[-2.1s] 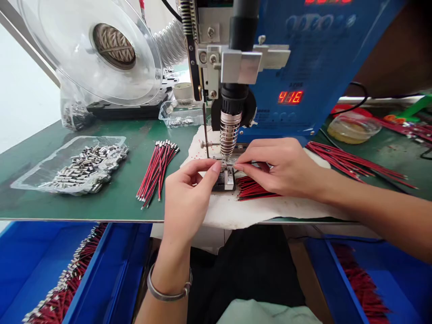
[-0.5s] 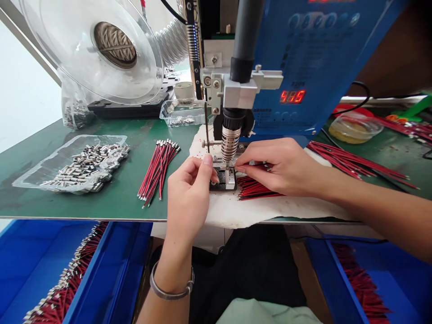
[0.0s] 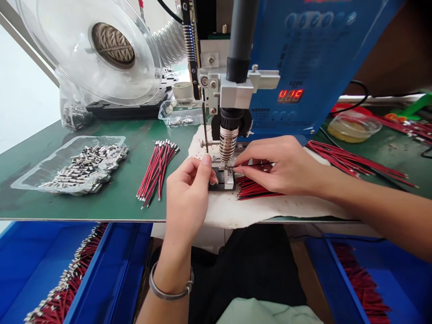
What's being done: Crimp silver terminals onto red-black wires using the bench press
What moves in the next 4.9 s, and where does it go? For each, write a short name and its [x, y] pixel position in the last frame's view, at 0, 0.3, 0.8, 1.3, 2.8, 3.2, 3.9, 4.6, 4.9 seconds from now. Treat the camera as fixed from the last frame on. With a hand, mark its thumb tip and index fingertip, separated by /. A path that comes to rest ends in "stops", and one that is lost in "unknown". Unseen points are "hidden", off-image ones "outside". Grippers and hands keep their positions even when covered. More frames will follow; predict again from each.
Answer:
red-black wire: [236, 169] [236, 169] [239, 170] [222, 205] hidden hidden hidden hidden hidden
small silver terminal: hidden hidden hidden hidden hidden hidden [126, 154] [213, 160] [210, 159]
left hand: [211, 156]/[214, 180] [211, 155]/[209, 178] [203, 170]/[213, 191] [231, 190]/[239, 197] [105, 167]/[90, 168] [103, 169]/[99, 171] [126, 150]/[122, 148] [211, 156]/[209, 156] [210, 154]/[212, 159]
right hand: [239, 169]/[237, 173] [242, 168]/[239, 173] [246, 171]/[244, 177] [248, 178]/[244, 185] [246, 167]/[245, 170] [237, 167]/[236, 169] stops

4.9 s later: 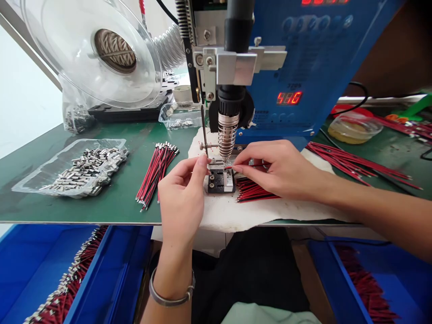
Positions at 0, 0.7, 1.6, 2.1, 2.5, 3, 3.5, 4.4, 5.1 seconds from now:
small silver terminal: [209, 161] [220, 166] [223, 167] stops
left hand: [208, 157]/[211, 161] [217, 166]/[216, 157] [222, 167]/[220, 163] [223, 166]/[220, 165] stops

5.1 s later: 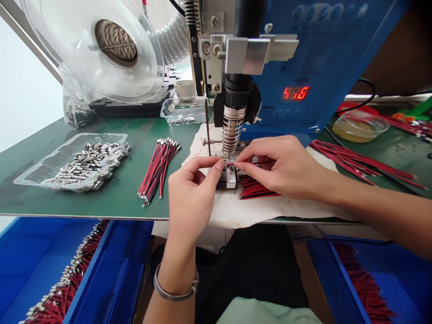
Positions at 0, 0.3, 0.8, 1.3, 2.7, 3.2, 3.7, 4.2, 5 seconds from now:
right hand: [240, 165]/[237, 168] [240, 166]/[236, 168] [239, 164]/[236, 169] [241, 163]/[237, 167] [242, 158]/[245, 161] [240, 166]/[237, 164] [242, 164]/[238, 168] stops

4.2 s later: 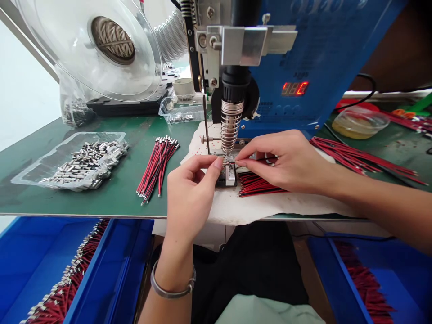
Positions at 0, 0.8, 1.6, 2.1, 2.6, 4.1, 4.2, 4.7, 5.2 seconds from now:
left hand: [224, 161]/[225, 164] [216, 156]/[217, 164] [217, 156]/[217, 164] [216, 155]/[217, 167] [215, 155]/[217, 167] [213, 156]/[217, 169] [213, 155]/[217, 168] [204, 153]/[211, 165] [202, 153]/[210, 163]

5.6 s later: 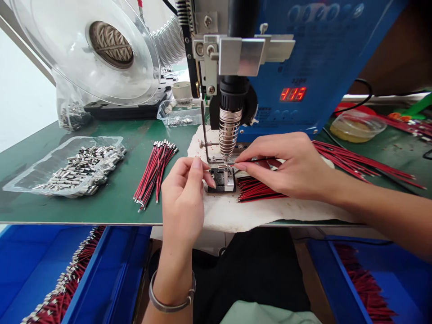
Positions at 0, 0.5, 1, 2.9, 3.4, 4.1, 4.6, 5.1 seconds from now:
red-black wire: [238, 167] [241, 179] [202, 213] hidden hidden hidden hidden hidden
small silver terminal: [221, 167] [225, 180] [171, 151] hidden hidden hidden hidden hidden
small silver terminal: hidden hidden hidden hidden hidden [190, 157] [216, 163] [215, 163]
left hand: [201, 159]/[209, 172] [239, 194]/[247, 200] [195, 184]/[202, 204] unknown
right hand: [240, 165]/[236, 172] [247, 181]/[247, 189] [253, 180]/[251, 184] [240, 168]/[235, 170] [238, 167]/[236, 171] [237, 169]/[242, 177] [237, 170]/[239, 177] [236, 169]/[237, 174]

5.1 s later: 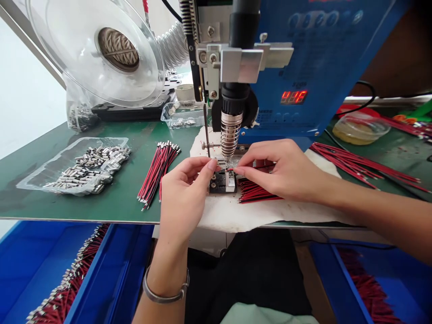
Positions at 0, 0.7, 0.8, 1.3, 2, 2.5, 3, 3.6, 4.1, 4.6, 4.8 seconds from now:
small silver terminal: [217, 164] [217, 164] [219, 164] [223, 167] stops
left hand: [219, 161]/[217, 164] [215, 165]/[215, 153] [220, 165]/[210, 156] [224, 166]/[221, 166] [222, 167]/[220, 167] stops

